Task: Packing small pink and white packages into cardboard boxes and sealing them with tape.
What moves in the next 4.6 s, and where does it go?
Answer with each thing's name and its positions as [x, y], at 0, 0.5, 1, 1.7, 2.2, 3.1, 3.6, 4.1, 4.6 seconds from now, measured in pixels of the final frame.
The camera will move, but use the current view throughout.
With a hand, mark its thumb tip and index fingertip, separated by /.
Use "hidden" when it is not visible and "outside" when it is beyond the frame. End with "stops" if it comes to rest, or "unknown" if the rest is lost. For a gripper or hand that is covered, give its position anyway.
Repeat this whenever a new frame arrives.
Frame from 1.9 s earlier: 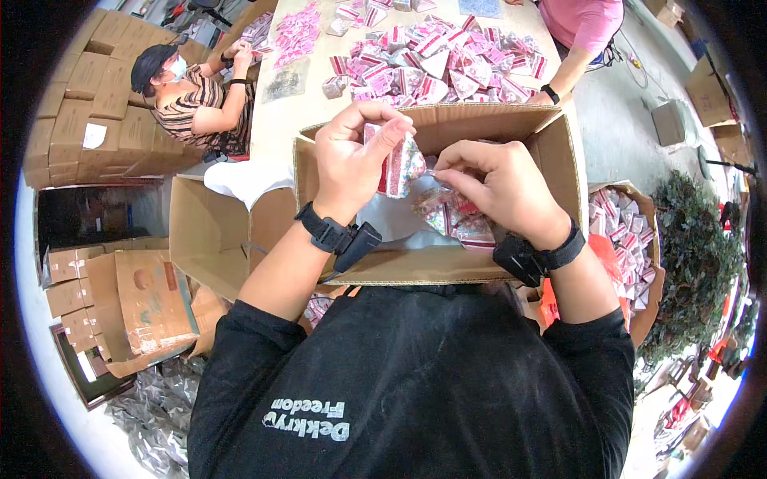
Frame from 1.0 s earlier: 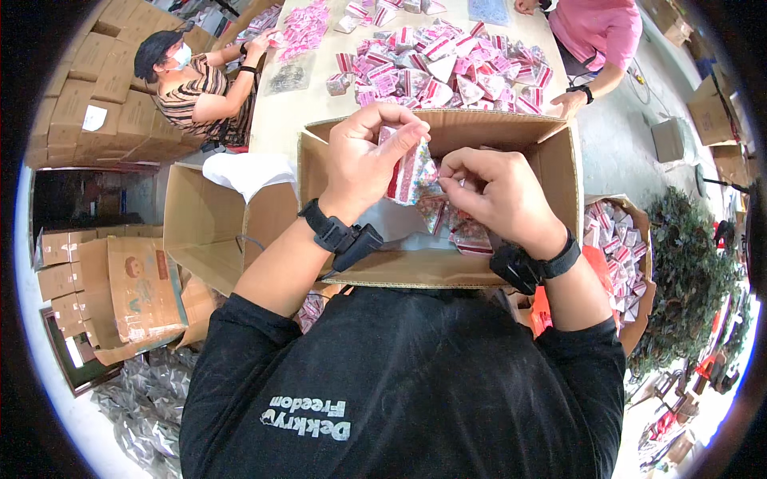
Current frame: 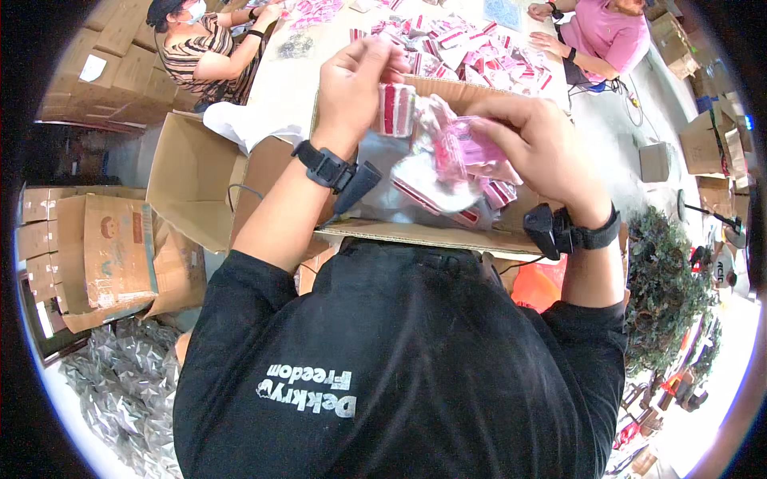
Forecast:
cardboard packing box: [443, 174] [443, 174] [441, 175] [439, 178] [450, 165] [450, 163] [456, 161] [457, 154] [457, 154]
bunch of pink and white packets: [437, 153] [439, 176] [439, 176] [439, 176] [439, 176] hidden hidden hidden hidden
bunch of pink and white packets: hidden hidden hidden [500, 82] [526, 31] [497, 179] stops
bunch of pink and white packets: hidden hidden hidden hidden hidden [384, 63] [395, 91] [384, 66] [366, 44]
left hand: [384, 42]/[398, 53] [442, 111]/[444, 124] [430, 232]/[427, 208] [348, 199]/[311, 151] [355, 193]/[327, 147] [345, 87]/[343, 86] [388, 110]/[390, 92] [374, 51]/[371, 48] [362, 29]/[364, 15]
right hand: [479, 126]/[475, 120] [510, 149]/[514, 129] [587, 137]/[581, 132] [474, 68]/[482, 58] [543, 3]/outside [549, 201]/[551, 194] [564, 190]/[570, 187] [564, 182]/[569, 179] [565, 179]/[567, 174]

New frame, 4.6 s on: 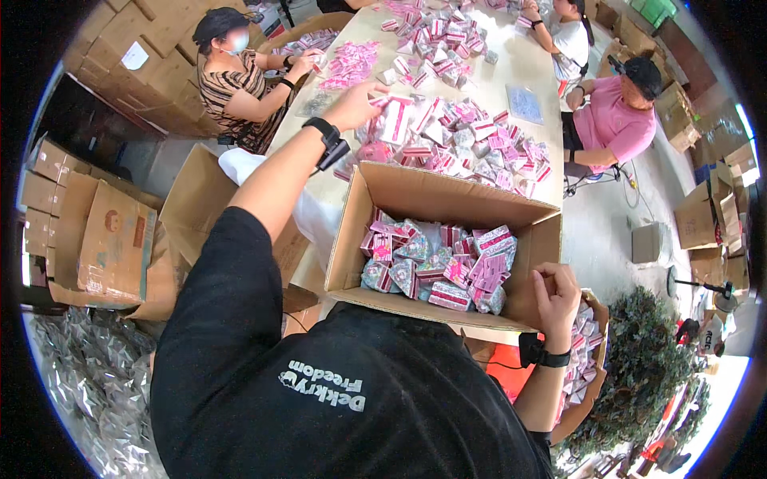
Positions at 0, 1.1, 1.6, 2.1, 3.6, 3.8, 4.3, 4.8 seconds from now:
bunch of pink and white packets: [386, 126] [373, 145] [336, 132] [329, 90] [413, 253] [415, 254] [415, 254] hidden
left hand: [385, 110]/[389, 95] [361, 136]/[360, 145] [336, 57]/[335, 69] outside [411, 305]/[407, 277] [410, 254]/[398, 228] [357, 260]/[335, 262] [390, 284]/[385, 267]
right hand: [540, 277]/[543, 274] [545, 278]/[548, 276] [544, 275]/[546, 273] [544, 272]/[546, 270] [541, 271]/[544, 267] [566, 278]/[572, 273] [472, 314]/[465, 316] [544, 344]/[511, 299]

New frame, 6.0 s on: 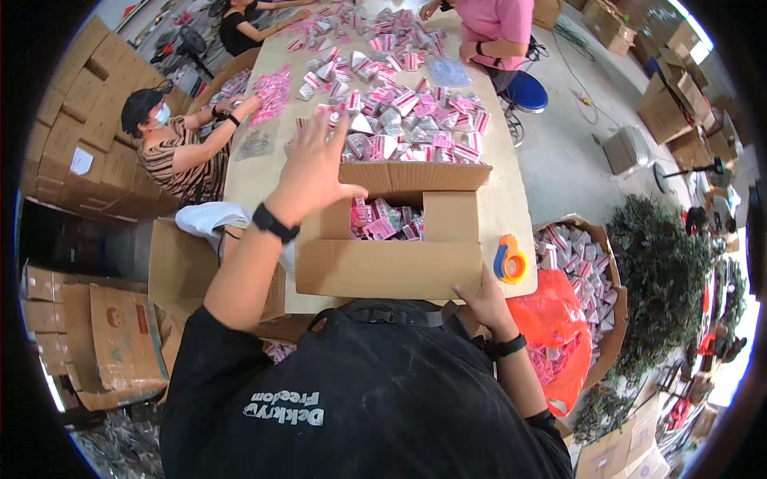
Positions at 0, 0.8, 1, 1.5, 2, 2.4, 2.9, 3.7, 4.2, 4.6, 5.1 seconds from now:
cardboard packing box: [393, 234] [393, 240] [388, 242] [390, 245] [391, 256] [390, 246] [387, 249] [388, 245] [388, 245] [386, 246] [393, 243]
blue and orange tape dispenser: [509, 260] [509, 258] [497, 262] [533, 199] [420, 243] [423, 237] [412, 244] [401, 246] [394, 240] [380, 241] [425, 237]
left hand: [361, 188]/[335, 127] [363, 255]/[365, 175] [363, 256]/[361, 178] [366, 260]/[365, 183] [372, 264]/[350, 194] [324, 236]/[307, 213] [322, 239]/[299, 215] [368, 233]/[377, 245] [285, 232]/[292, 234] [309, 239]/[311, 237] [325, 231]/[311, 233]
right hand: [458, 285]/[474, 254] [490, 266]/[506, 268] [479, 270]/[491, 271] [554, 221]/[532, 205] [427, 253]/[434, 249] [429, 242]/[435, 243] [418, 248]/[426, 246] [406, 251]/[417, 245] [394, 243]/[430, 240] [375, 234]/[416, 232] [421, 241]/[460, 239]

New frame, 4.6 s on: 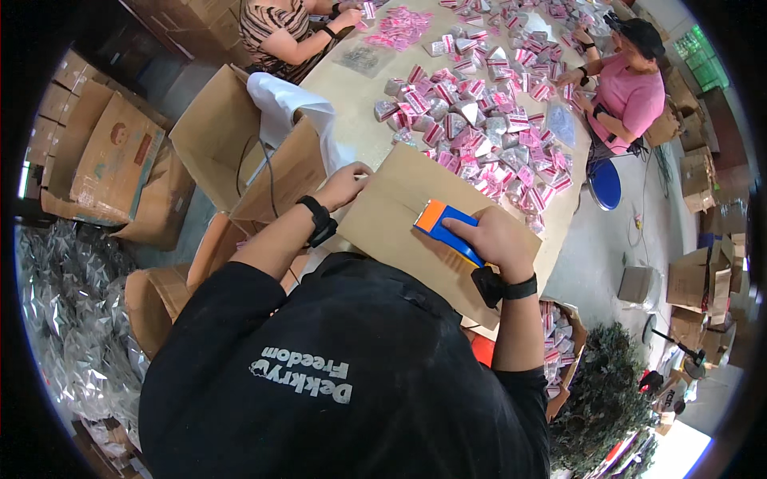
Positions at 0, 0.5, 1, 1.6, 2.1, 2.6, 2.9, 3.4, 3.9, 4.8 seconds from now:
cardboard packing box: [436, 232] [446, 235] [450, 235] [452, 236] [450, 235] [450, 235] [450, 235] [450, 235] [460, 237] [452, 229]
blue and orange tape dispenser: [448, 229] [486, 253] [531, 298] [522, 308] [529, 338] [495, 340] [465, 368] [470, 364] [470, 354] [464, 358]
left hand: [370, 177]/[370, 177] [395, 182]/[377, 174] [399, 180]/[382, 161] [435, 239]/[474, 191] [562, 298]/[544, 312] [549, 273]/[545, 271] [555, 251]/[552, 247] [551, 218]/[548, 215] [548, 246]/[538, 236] [493, 320]/[493, 309]
right hand: [448, 220]/[476, 242] [485, 254]/[506, 272] [524, 294]/[539, 303] [528, 301]/[521, 316] [529, 345]/[523, 343] [500, 347]/[485, 346] [469, 373]/[451, 384] [475, 367]/[458, 381] [486, 346]/[473, 359] [465, 359]/[468, 376]

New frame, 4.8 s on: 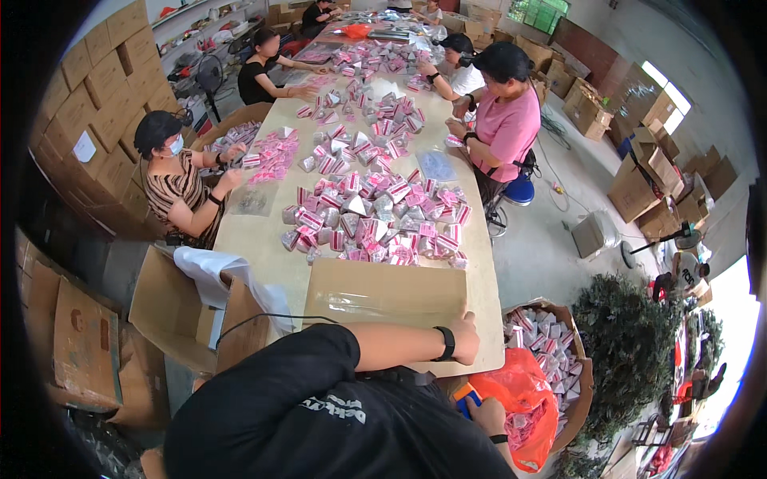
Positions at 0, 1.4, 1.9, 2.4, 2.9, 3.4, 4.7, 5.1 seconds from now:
cardboard packing box: [386, 309] [411, 325] [411, 325] [411, 325] [414, 322] [423, 316] [384, 309] [413, 304]
blue and orange tape dispenser: [467, 399] [376, 395] [373, 416] [388, 422] [378, 396] [439, 404] [476, 338] [488, 334]
left hand: [465, 356]/[461, 348] [353, 358]/[368, 367] [341, 319]/[345, 322] [353, 281]/[355, 282] [379, 280]/[373, 278] [366, 262]/[362, 266] [292, 330]/[296, 328] [286, 314]/[305, 310]
right hand: [468, 399]/[482, 409] [377, 403]/[393, 397] [363, 428]/[378, 423] [397, 418]/[400, 430] [382, 384]/[398, 404] [433, 407]/[449, 412] [471, 323]/[474, 323] [460, 278]/[464, 269]

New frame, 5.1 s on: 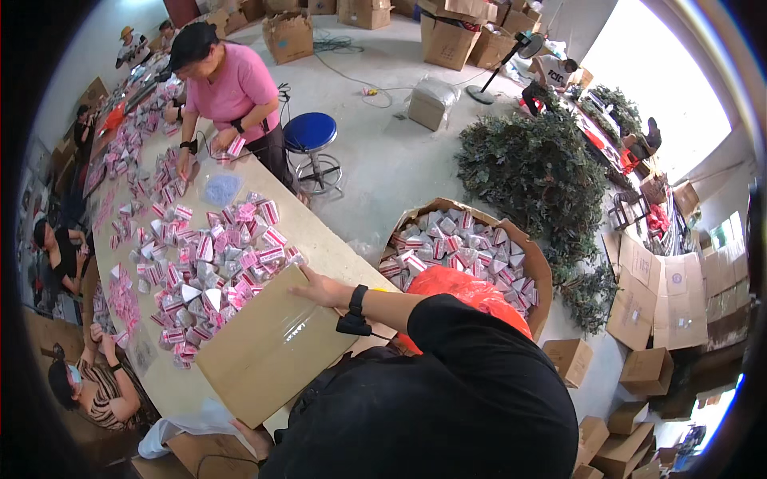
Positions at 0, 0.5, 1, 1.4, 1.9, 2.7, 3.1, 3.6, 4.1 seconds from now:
cardboard packing box: [278, 344] [286, 381] [316, 453] outside outside [574, 459] [581, 399] [597, 411] [597, 411]
left hand: [227, 422]/[236, 405] [212, 401]/[240, 393] [228, 401]/[253, 399] [252, 403]/[271, 401] [373, 420]/[382, 419] [486, 397]/[475, 392] [534, 374]/[524, 377] [530, 379]/[523, 378] [561, 432]/[556, 427]
right hand: [289, 291]/[294, 269] [306, 306]/[315, 280] [382, 386]/[390, 366] [417, 398]/[420, 388] [493, 434]/[491, 427] [569, 427]/[568, 426] [555, 409]/[552, 404] outside outside

